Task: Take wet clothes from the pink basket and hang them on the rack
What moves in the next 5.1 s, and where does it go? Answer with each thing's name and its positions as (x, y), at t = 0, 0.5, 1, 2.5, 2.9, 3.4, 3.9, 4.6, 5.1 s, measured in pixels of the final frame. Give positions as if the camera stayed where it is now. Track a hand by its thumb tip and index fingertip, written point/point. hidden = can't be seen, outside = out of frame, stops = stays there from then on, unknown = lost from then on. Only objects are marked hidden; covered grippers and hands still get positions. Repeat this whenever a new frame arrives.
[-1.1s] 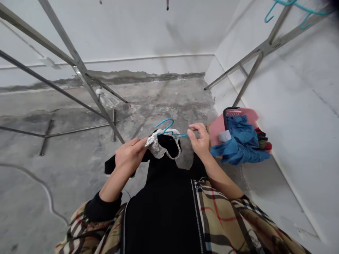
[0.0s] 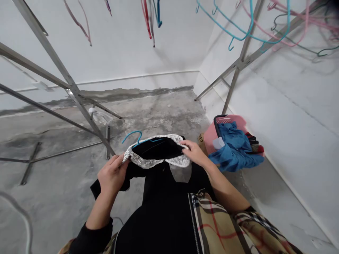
black top with white lace collar: (158, 159) (153, 140) (173, 141) (156, 142) (110, 138) (50, 98) (118, 127) stops
teal wire hanger: (140, 143) (125, 122) (153, 109) (131, 110) outside hidden hidden hidden hidden
blue ruffled blouse: (235, 150) (235, 150) (235, 150) (235, 150) (235, 150) (235, 150) (235, 150) (249, 136) (257, 132)
left hand: (127, 158)/(128, 155) (120, 140)/(122, 147) (137, 127)/(140, 134) (157, 157)/(146, 138) (53, 130)/(36, 95) outside (94, 97)/(56, 79) (165, 151)/(162, 149) (167, 150)/(164, 148)
right hand: (183, 150)/(177, 146) (188, 125)/(187, 108) (201, 126)/(199, 127) (142, 148)/(140, 141) (165, 152)/(161, 147) unknown

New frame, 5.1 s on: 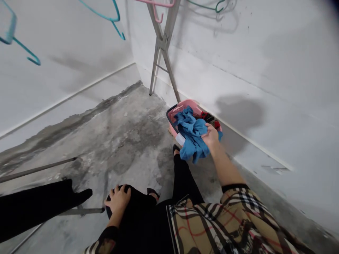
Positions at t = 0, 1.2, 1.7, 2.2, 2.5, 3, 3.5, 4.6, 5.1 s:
blue ruffled blouse: (194, 135) (189, 216) outside outside outside hidden hidden hidden hidden
left hand: (129, 187)/(127, 184) (189, 202)/(189, 202) (179, 189)/(171, 163) (75, 185)/(86, 165) unknown
right hand: (205, 127)/(199, 126) (184, 168)/(186, 166) (201, 202)/(201, 196) outside/(160, 228) (136, 193)/(89, 177) unknown

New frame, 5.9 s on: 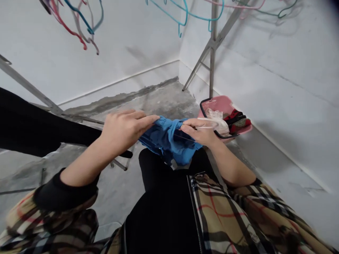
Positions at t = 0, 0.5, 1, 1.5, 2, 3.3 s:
blue ruffled blouse: (169, 140) (150, 130) (149, 136) (153, 134) (162, 138) (166, 136)
pale pink wire hanger: (201, 125) (185, 109) (166, 114) (143, 103) (151, 115) (166, 94)
left hand: (151, 122)/(157, 116) (128, 118)/(132, 104) (116, 122)/(117, 113) (108, 120)/(107, 115) (118, 129)/(119, 125) unknown
right hand: (181, 126)/(179, 129) (198, 132)/(195, 133) (194, 130)/(191, 126) (207, 121)/(199, 119) (203, 133)/(197, 125) (189, 108)/(193, 118)

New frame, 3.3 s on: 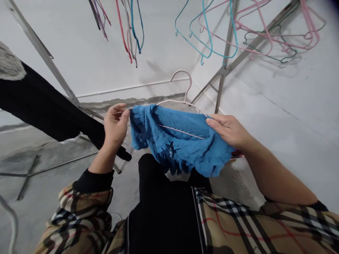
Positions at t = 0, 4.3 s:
blue ruffled blouse: (180, 141) (97, 105)
right hand: (206, 120)/(206, 130) (210, 107)/(204, 121)

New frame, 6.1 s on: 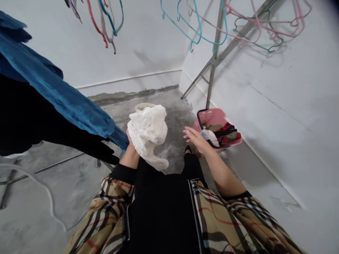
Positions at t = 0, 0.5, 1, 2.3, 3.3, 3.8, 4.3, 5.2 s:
white lace top: (148, 133) (156, 159) (162, 150) (153, 145) (146, 161) (145, 159) (146, 157) (151, 149)
red wire hanger: (96, 25) (96, 25) (96, 25) (96, 25) (96, 25) (96, 25) outside (183, 141)
blue and grey pair of wire hangers: (112, 20) (112, 20) (112, 20) (112, 20) hidden hidden (192, 6) (192, 6)
left hand: (136, 120)/(146, 119) (138, 130)/(151, 137) (139, 130)/(144, 137) (139, 127)/(140, 126) (131, 133)/(133, 132) (132, 132)/(134, 131) (136, 135)/(137, 132) (143, 125)/(141, 126)
right hand: (186, 131)/(183, 128) (170, 144)/(167, 134) (190, 127)/(188, 126) (171, 112)/(170, 111) unknown

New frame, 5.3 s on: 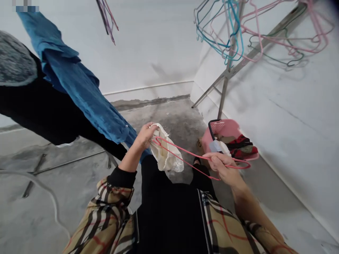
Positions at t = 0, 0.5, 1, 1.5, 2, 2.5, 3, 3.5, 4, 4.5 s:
white lace top: (167, 152) (178, 145) (183, 156) (174, 143) (176, 146) (177, 143) (183, 147) (188, 146) (186, 134) (149, 86)
red wire hanger: (201, 159) (197, 154) (208, 147) (200, 131) (188, 128) (180, 128) (179, 129) (185, 126) (188, 85) outside
left hand: (160, 127)/(157, 129) (179, 138)/(181, 137) (176, 138)/(177, 134) (167, 130)/(169, 125) (156, 131)/(160, 125) (149, 133)/(151, 128) (150, 133)/(151, 130) (152, 132)/(152, 128) (146, 130)/(145, 126) (148, 139)/(150, 134)
right hand: (209, 156)/(201, 157) (192, 146)/(187, 151) (198, 140)/(195, 144) (203, 141)/(202, 140) (194, 143)/(193, 143) (209, 140)/(208, 138) (210, 141)/(209, 133) (210, 136)/(210, 141) (217, 108)/(213, 105) outside

